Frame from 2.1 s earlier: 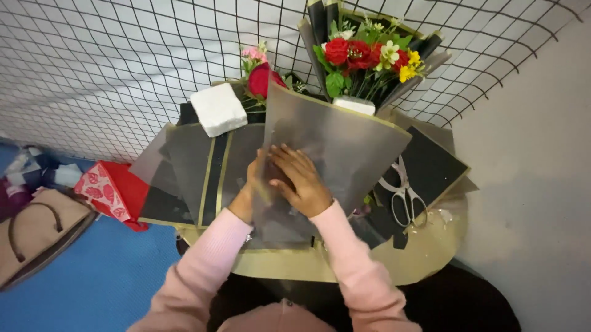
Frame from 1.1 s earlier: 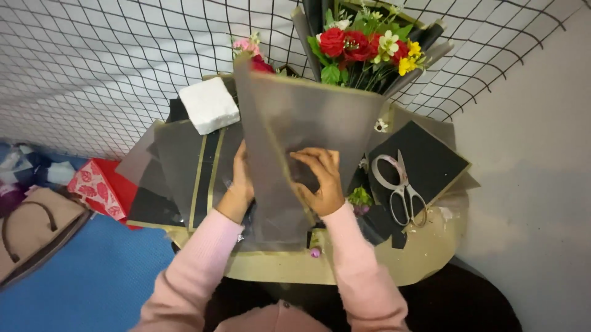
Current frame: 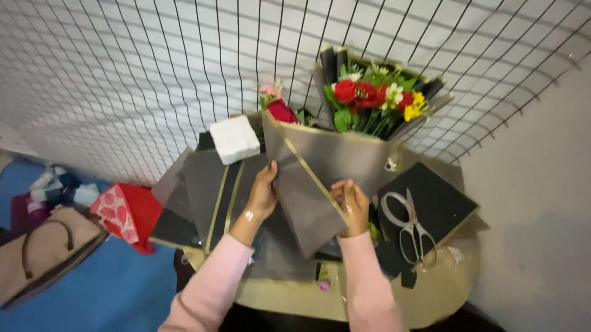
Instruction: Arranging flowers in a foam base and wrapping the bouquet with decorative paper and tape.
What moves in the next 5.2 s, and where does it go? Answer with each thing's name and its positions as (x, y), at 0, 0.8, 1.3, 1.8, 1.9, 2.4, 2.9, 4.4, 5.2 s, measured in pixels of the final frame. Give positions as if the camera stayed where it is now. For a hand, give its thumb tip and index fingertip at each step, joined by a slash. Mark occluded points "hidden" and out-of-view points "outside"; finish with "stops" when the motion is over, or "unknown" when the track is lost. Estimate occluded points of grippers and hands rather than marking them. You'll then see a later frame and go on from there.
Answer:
translucent grey wrapping sheet with gold edge: (323, 180) (320, 175) (317, 173) (321, 178) (323, 180) (324, 180) (321, 178) (344, 176) (344, 176)
left hand: (275, 160)/(285, 162) (266, 157)/(277, 157) (261, 156)/(271, 156) (267, 162)/(272, 161) (270, 162)/(274, 162) (277, 162)/(282, 161) (261, 158)/(258, 154) (310, 187)/(312, 186) (311, 187)/(314, 183)
right hand: (351, 179)/(335, 187) (333, 188)/(329, 183) (326, 195)/(327, 194) (314, 206)/(316, 207) (311, 209)/(313, 210) (310, 212)/(312, 213) (345, 205)/(345, 204) (313, 195)/(314, 185) (328, 185)/(327, 178)

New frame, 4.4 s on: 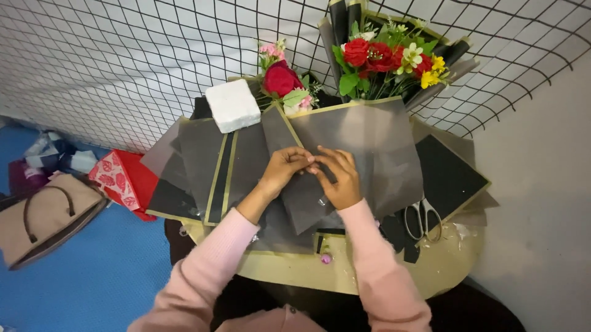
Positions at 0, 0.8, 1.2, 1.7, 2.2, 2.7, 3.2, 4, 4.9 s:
left hand: (310, 160)/(312, 159) (311, 161)/(313, 156) (312, 163)/(319, 158) (322, 173)/(326, 173) (315, 169)/(321, 163) (332, 189)/(334, 185) (320, 169)/(321, 168) (317, 167)/(325, 155) (279, 142)/(279, 138)
right hand: (312, 169)/(314, 158) (329, 159)/(328, 151) (323, 172)/(325, 172) (285, 196)/(288, 187) (321, 165)/(329, 152) (325, 167)/(331, 155) (348, 154)/(344, 153) (291, 194)/(291, 191) (371, 152)/(388, 141)

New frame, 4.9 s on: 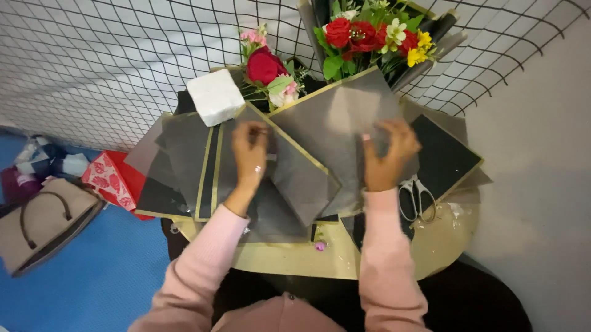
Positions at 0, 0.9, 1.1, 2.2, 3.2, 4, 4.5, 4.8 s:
translucent grey wrapping sheet with gold edge: (328, 148) (322, 182) (329, 176) (281, 204) (281, 206) (285, 202) stops
left hand: (268, 133)/(268, 129) (276, 173)/(247, 137) (279, 189)/(251, 152) (275, 216)/(263, 187) (272, 212)/(254, 164) (276, 217)/(266, 189) stops
right hand: (362, 138)/(378, 125) (359, 211)/(384, 189) (378, 209)/(387, 203) (282, 241)/(290, 206) (278, 246)/(305, 211) (288, 244)/(318, 211) (259, 234)/(256, 230) (283, 222)/(284, 217)

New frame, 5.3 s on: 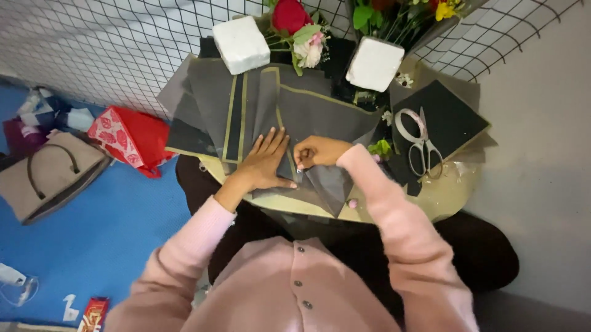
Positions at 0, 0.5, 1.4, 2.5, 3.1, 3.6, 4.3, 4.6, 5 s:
translucent grey wrapping sheet with gold edge: (309, 132) (311, 133) (312, 134) (300, 146) (305, 143) stops
left hand: (294, 187)/(286, 138) (294, 188)/(286, 138) (294, 188)/(287, 139) (329, 132)/(326, 127) (344, 135)/(345, 135) (350, 144)/(353, 126) (355, 149)/(365, 138) (352, 145)/(363, 124) (318, 201)/(330, 176)
right hand: (298, 170)/(299, 164) (298, 169)/(296, 165) (300, 147)/(300, 138) (338, 171)/(345, 147) (314, 184)/(336, 159) (326, 187)/(333, 159) (325, 201)/(322, 177) (323, 202)/(321, 178) (324, 203)/(324, 182)

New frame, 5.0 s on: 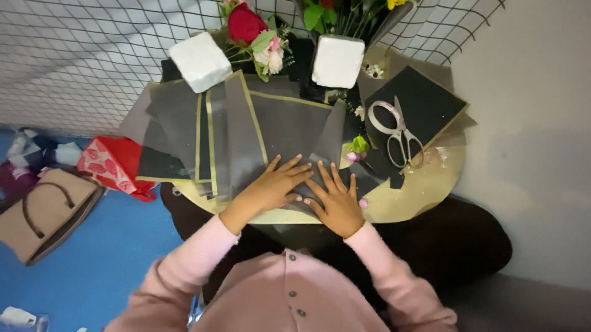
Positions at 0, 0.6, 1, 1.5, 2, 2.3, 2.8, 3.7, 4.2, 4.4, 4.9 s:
translucent grey wrapping sheet with gold edge: (282, 146) (285, 138) (286, 139) (287, 142) (287, 141) (288, 141) (288, 140) (288, 140) (279, 159) (280, 153) (278, 141)
red and yellow bouquet in foam base with dark wrapping: (345, 28) (345, 28) (345, 28) (345, 28) (345, 28) (345, 28) (345, 28) (345, 28) (345, 28) (341, 15) (366, 7)
left hand: (300, 201)/(310, 174) (297, 196)/(305, 167) (297, 197)/(308, 168) (296, 198)/(308, 165) (296, 202)/(304, 154) (297, 202)/(303, 157) (296, 202)/(302, 158) (296, 202)/(304, 157) (259, 151)/(257, 137) (247, 153)/(220, 133) (238, 139)/(232, 131)
right hand: (307, 202)/(306, 181) (289, 193)/(287, 183) (285, 202)/(285, 200) (312, 179)/(314, 175) (306, 176)/(308, 171) (305, 175)/(308, 169) (303, 173)/(307, 169) (302, 169)/(316, 153) (342, 99)/(356, 95) (339, 56)/(364, 52) (374, 58)/(375, 53)

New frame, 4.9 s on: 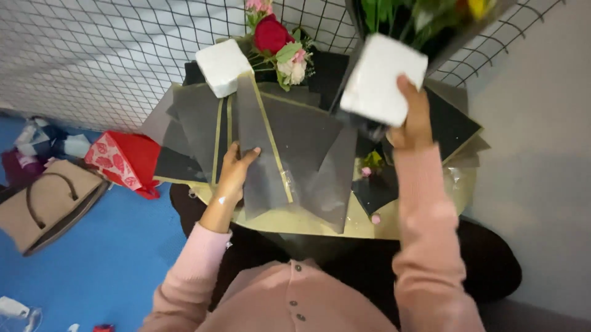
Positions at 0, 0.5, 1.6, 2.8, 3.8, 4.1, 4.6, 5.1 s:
translucent grey wrapping sheet with gold edge: (295, 155) (257, 186) (294, 131) outside outside outside outside outside
red and yellow bouquet in foam base with dark wrapping: (402, 41) (313, 153) (343, 140) (348, 52) (344, 63) (346, 58) (348, 57) (330, 58)
left hand: (257, 151)/(251, 143) (272, 172)/(253, 162) (302, 161)/(312, 154) (309, 112)/(296, 81) (300, 107)/(298, 95) (296, 105)/(292, 86) (309, 123)/(303, 103) (287, 97)/(269, 82)
right hand: (397, 83)/(395, 77) (335, 188)/(336, 199) (377, 181)/(362, 175) (336, 129)/(359, 94) (340, 128)/(367, 96) (341, 125)/(370, 95) (342, 123)/(372, 94) (338, 123)/(363, 96)

